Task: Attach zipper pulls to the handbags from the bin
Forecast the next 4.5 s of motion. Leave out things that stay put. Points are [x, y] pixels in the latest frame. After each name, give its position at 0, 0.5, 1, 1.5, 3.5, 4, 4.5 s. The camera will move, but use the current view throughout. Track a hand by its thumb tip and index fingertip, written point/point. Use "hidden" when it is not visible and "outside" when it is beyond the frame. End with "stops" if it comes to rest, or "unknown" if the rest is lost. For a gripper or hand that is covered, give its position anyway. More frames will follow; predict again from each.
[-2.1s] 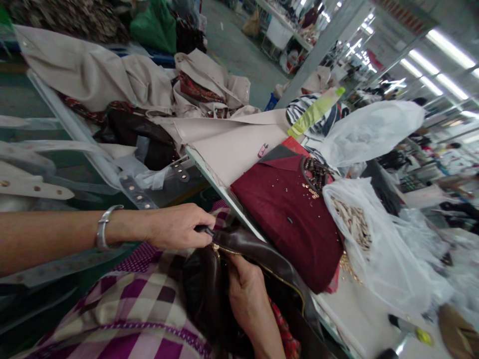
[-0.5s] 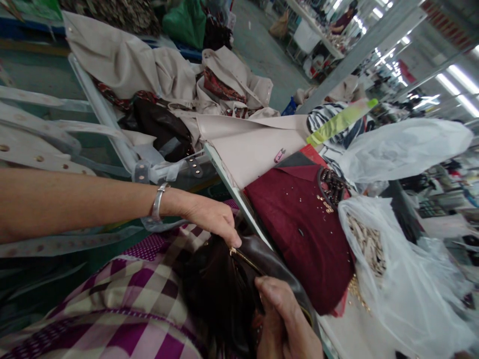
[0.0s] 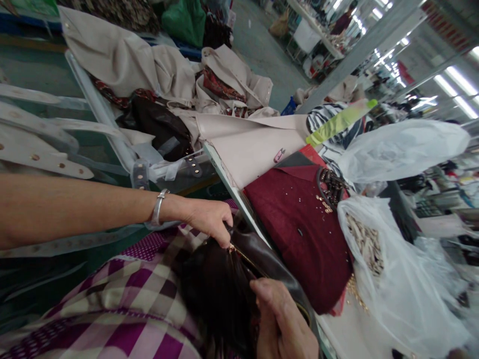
dark brown leather handbag: [232, 294] [244, 295] [226, 274] [250, 250] [243, 261] [250, 260] [242, 251]
small mallet with yellow tip: outside outside outside outside [304, 254] outside outside
brown leather zipper pull: hidden hidden [269, 276] hidden hidden [302, 247] [297, 250]
left hand: [227, 248]/[217, 244] [230, 246]/[217, 244] [261, 231]/[244, 226] [289, 239]/[303, 226] [283, 242]/[295, 234] [260, 249]/[284, 252] [265, 178]/[269, 177]

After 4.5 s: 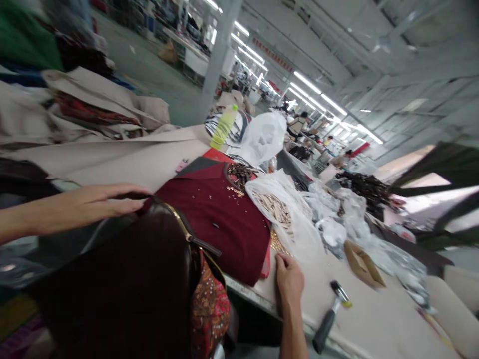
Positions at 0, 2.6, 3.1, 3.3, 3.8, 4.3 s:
dark brown leather handbag: [131, 289] outside [243, 354] [236, 348] [218, 333] outside
small gold rivet: hidden hidden hidden hidden [231, 191] outside
left hand: [135, 195]/[152, 191] outside unknown
right hand: [282, 254]/[275, 253] [234, 334]/[238, 349] [232, 189]/[228, 188] [228, 187]/[223, 187] [227, 196]/[229, 200] outside

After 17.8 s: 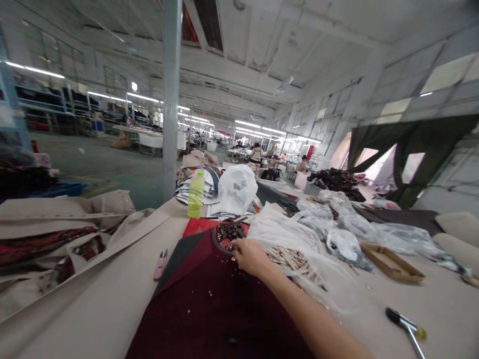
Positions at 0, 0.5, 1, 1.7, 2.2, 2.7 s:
brown leather zipper pull: hidden hidden [221, 300] outside outside outside
right hand: [234, 253]/[231, 249] [216, 241]/[216, 239] [228, 291]/[232, 293] outside outside outside

